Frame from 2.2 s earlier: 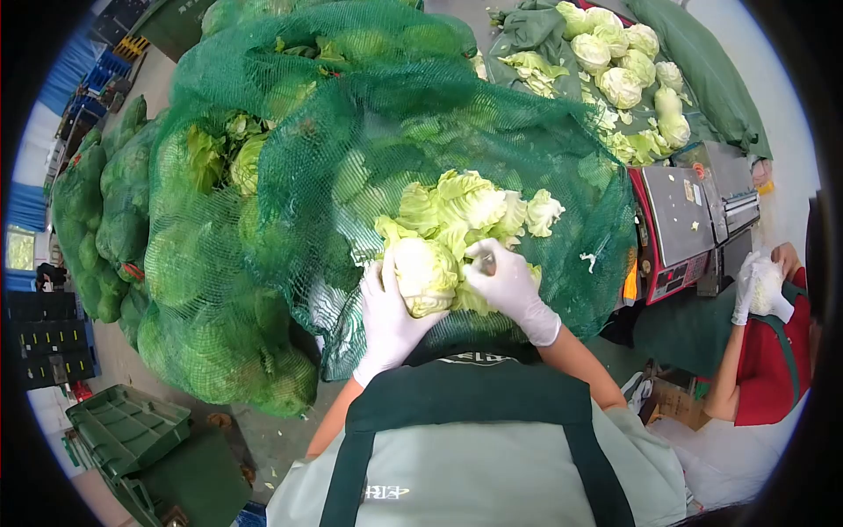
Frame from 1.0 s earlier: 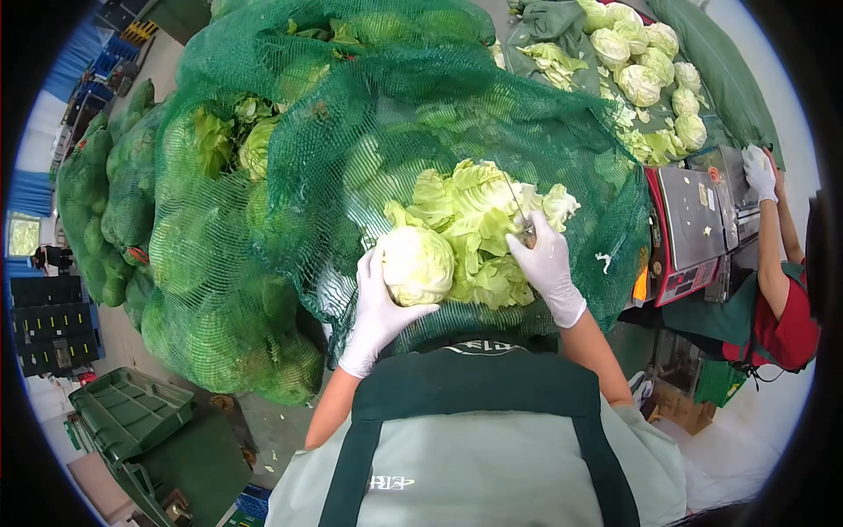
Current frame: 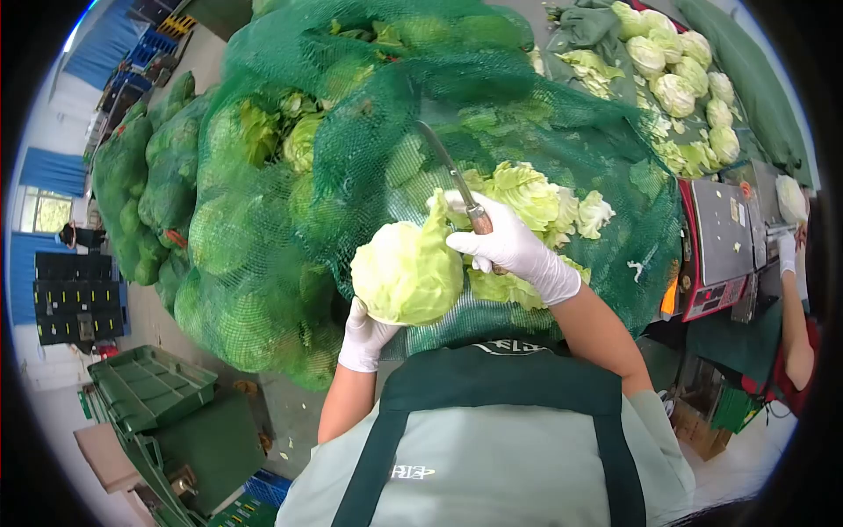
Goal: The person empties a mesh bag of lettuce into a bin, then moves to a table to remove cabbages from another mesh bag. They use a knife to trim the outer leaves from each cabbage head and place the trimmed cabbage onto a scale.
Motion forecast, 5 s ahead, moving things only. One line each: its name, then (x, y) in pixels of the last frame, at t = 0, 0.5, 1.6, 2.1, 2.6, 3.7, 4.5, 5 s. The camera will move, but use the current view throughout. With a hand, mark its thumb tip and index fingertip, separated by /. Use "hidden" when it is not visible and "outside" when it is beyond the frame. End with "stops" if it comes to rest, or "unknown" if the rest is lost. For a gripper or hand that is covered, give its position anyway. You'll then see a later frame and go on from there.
pale green cabbage: (406, 274) (406, 236) (439, 218) (475, 258) (489, 268) (493, 233) (634, 124) (526, 219)
curved knife: (457, 182) (600, 193) (543, 208) (514, 243) (512, 254) (543, 190) (650, 196) (568, 159)
left hand: (353, 298)/(389, 250) (354, 250)/(405, 210) (383, 234)/(439, 200) (476, 291)/(452, 216) (492, 299)/(474, 232) (434, 210)/(475, 214) (546, 180)/(540, 146) (532, 274)/(499, 167)
right hand: (454, 242)/(447, 214) (575, 237)/(580, 218) (516, 233)/(523, 208) (535, 276)/(537, 263) (518, 271)/(522, 261) (541, 221)/(520, 211) (675, 143)/(641, 132) (557, 191)/(554, 176)

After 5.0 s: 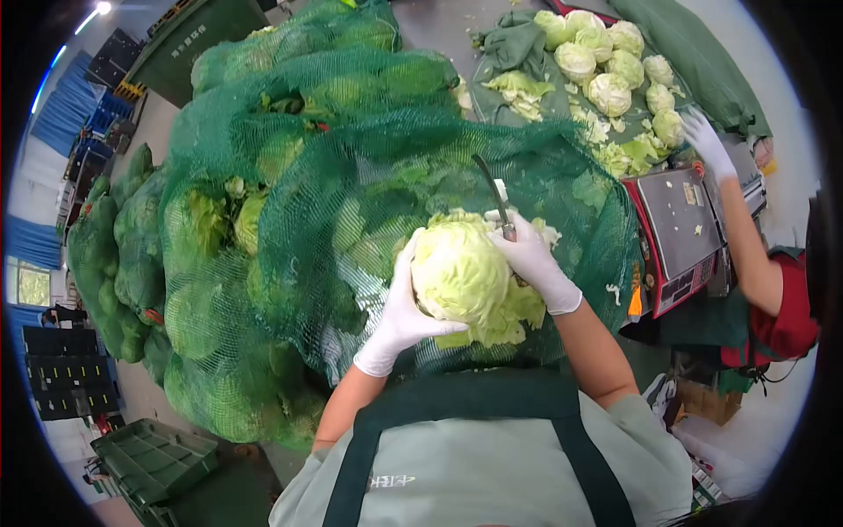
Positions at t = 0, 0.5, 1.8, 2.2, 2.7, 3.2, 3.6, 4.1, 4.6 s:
pale green cabbage: (460, 271) (459, 289) (477, 284) (460, 297) (414, 299) (399, 313) (383, 334) (391, 291) (526, 184)
curved knife: (497, 200) (464, 294) (487, 277) (524, 244) (442, 264) (522, 257) (476, 226) (453, 257) (550, 249)
left hand: (467, 327)/(422, 230) (470, 323)/(427, 264) (486, 314)/(454, 257) (470, 329)/(430, 270) (440, 328)/(374, 287) (398, 361)/(371, 275) (348, 308)/(395, 293) (420, 312)/(415, 263) (490, 258)/(475, 199)
right hand: (489, 234)/(486, 219) (487, 323)/(489, 267) (503, 302)/(503, 254) (520, 279)/(522, 242) (439, 322)/(449, 269) (511, 272)/(515, 239) (466, 271)/(477, 256) (441, 319)/(444, 261) (575, 187)/(535, 186)

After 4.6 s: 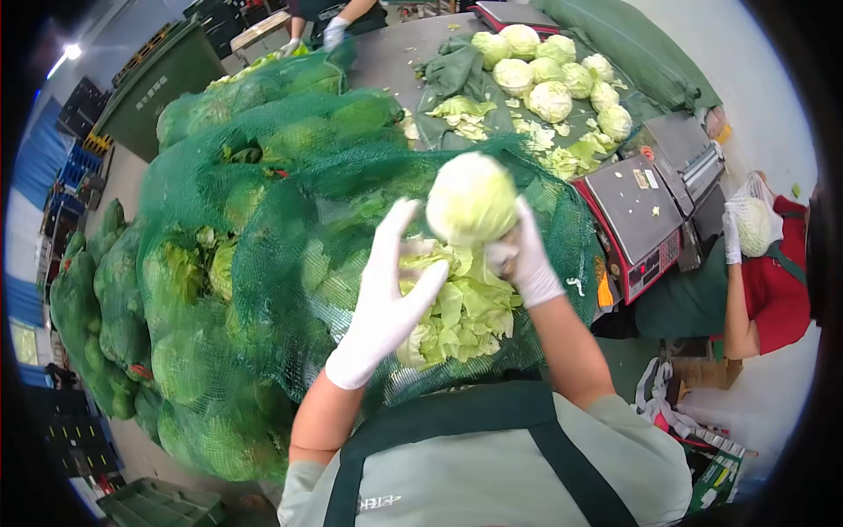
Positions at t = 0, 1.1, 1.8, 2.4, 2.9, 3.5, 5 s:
curved knife: (504, 257) (337, 186) (230, 248) (148, 200) (173, 213) (183, 218) (449, 277)
leafy green cabbage: (175, 274) (175, 274) (175, 274) (175, 274) (173, 270) (175, 271) (402, 300)
green mesh bag of cabbages: (211, 362) (211, 362) (203, 357) (199, 366) (203, 382) (225, 348) (225, 348)
left hand: (435, 268)/(415, 219) outside (223, 281)/(215, 291) (183, 287)/(180, 297) (162, 268)/(164, 276) (149, 275)/(158, 283) (415, 332)/(365, 268)
right hand: (518, 194)/(482, 201) (319, 212)/(316, 192) (234, 255)/(227, 252) (153, 184)/(133, 193) (240, 83)/(173, 126) (197, 244)/(186, 231) (474, 312)/(476, 296)

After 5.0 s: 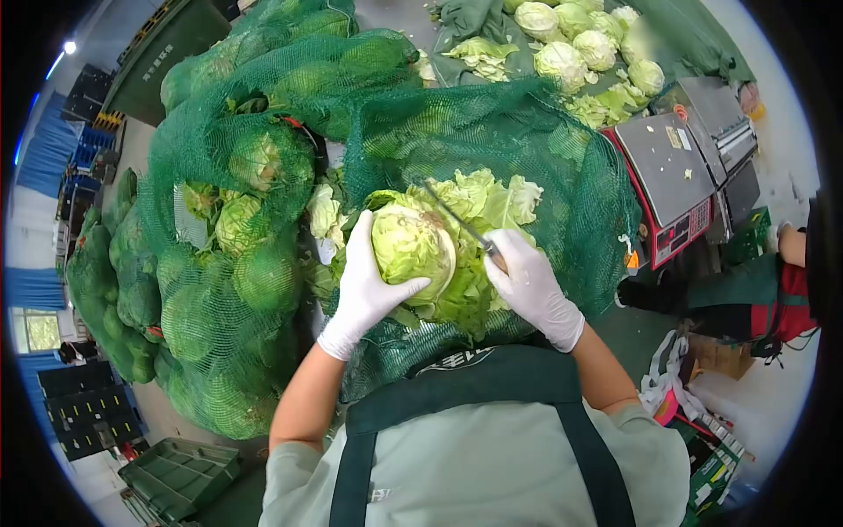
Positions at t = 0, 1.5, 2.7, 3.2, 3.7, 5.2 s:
curved knife: (461, 223) (487, 238) (420, 260) (466, 220) (421, 219) (461, 255)
leafy green cabbage: (410, 248) (433, 254) (396, 279) (391, 292) (377, 300) (418, 278)
loose green mesh bag: (477, 211) (426, 218) (447, 208) stops
left hand: (423, 282)/(369, 213) (243, 166)/(250, 159) (417, 298)/(380, 261) (388, 323)/(366, 292) (371, 337)/(338, 302) (407, 316)/(364, 261)
right hand: (487, 263)/(490, 245) (502, 255)/(502, 245) (451, 294)/(439, 245) (478, 261)/(470, 223) (425, 245)/(433, 242) (481, 290)/(462, 243)

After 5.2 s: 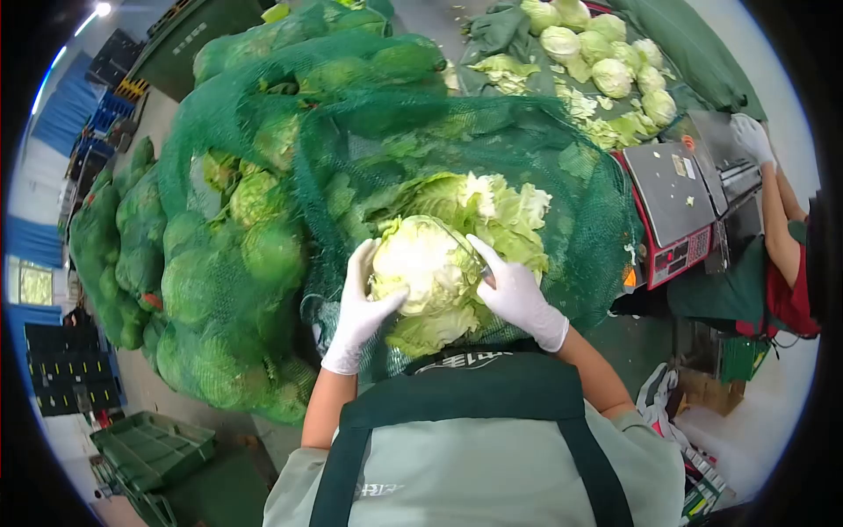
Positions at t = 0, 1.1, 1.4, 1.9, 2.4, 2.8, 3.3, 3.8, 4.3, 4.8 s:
curved knife: (468, 248) (487, 238) (470, 218) (459, 207) (469, 251) (451, 247) (512, 210) (435, 221) (503, 193) (456, 222)
leafy green cabbage: (424, 266) (417, 251) (443, 251) (408, 246) (427, 254) (435, 245) (420, 258) (435, 253) (429, 257) (426, 247)
left hand: (410, 299)/(375, 243) (421, 282)/(375, 233) (430, 291)/(419, 212) (384, 273)/(356, 246) (438, 283)/(375, 226) (449, 269)/(394, 215) (422, 281)/(379, 223) (445, 299)/(404, 219) (427, 296)/(395, 221) (441, 284)/(384, 230)
right hand: (483, 283)/(470, 237) (493, 253)/(486, 210) (487, 255)/(479, 214) (461, 228)/(454, 202) (478, 271)/(470, 227) (476, 280)/(477, 227) (512, 243)/(510, 214) (443, 251)/(446, 212) (486, 211)/(502, 198) (463, 241)/(467, 218)

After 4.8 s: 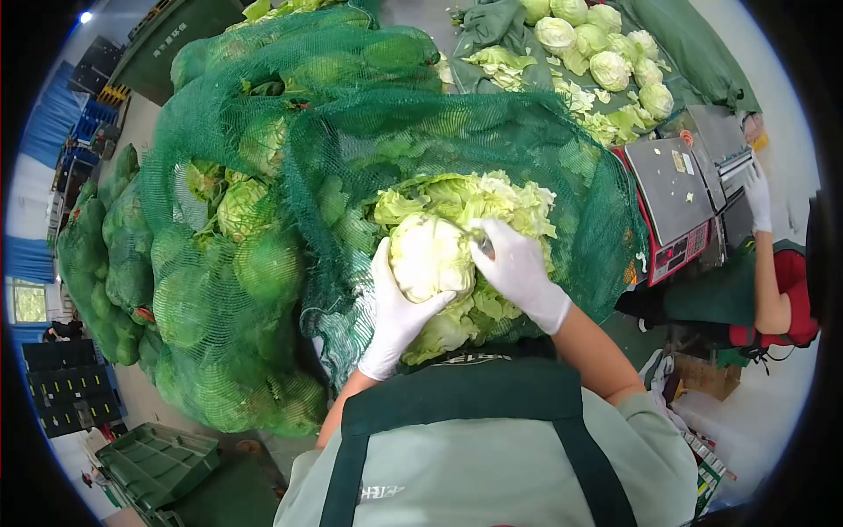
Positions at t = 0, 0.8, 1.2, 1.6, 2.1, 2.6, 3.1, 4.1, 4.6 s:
curved knife: (461, 231) (484, 181) (454, 251) (456, 238) (517, 184) (500, 167) (447, 250) (475, 253) (483, 226)
leafy green cabbage: (431, 258) (451, 260) (448, 252) (448, 247) (444, 255) (416, 265) (405, 266) (449, 271) (449, 264)
left hand: (448, 296)/(385, 241) (470, 297)/(414, 239) (465, 293)/(410, 231) (462, 288)/(409, 228) (455, 301)/(403, 237) (421, 312)/(377, 246) (416, 296)/(366, 259) (466, 311)/(420, 246) (460, 301)/(416, 235)
right hand: (469, 250)/(472, 225) (501, 210)/(480, 179) (492, 273)/(473, 221) (494, 256)/(467, 216) (510, 200)/(504, 159) (488, 202)/(494, 205) (433, 256)/(435, 235) (466, 279)/(466, 235) (480, 236)/(480, 225)

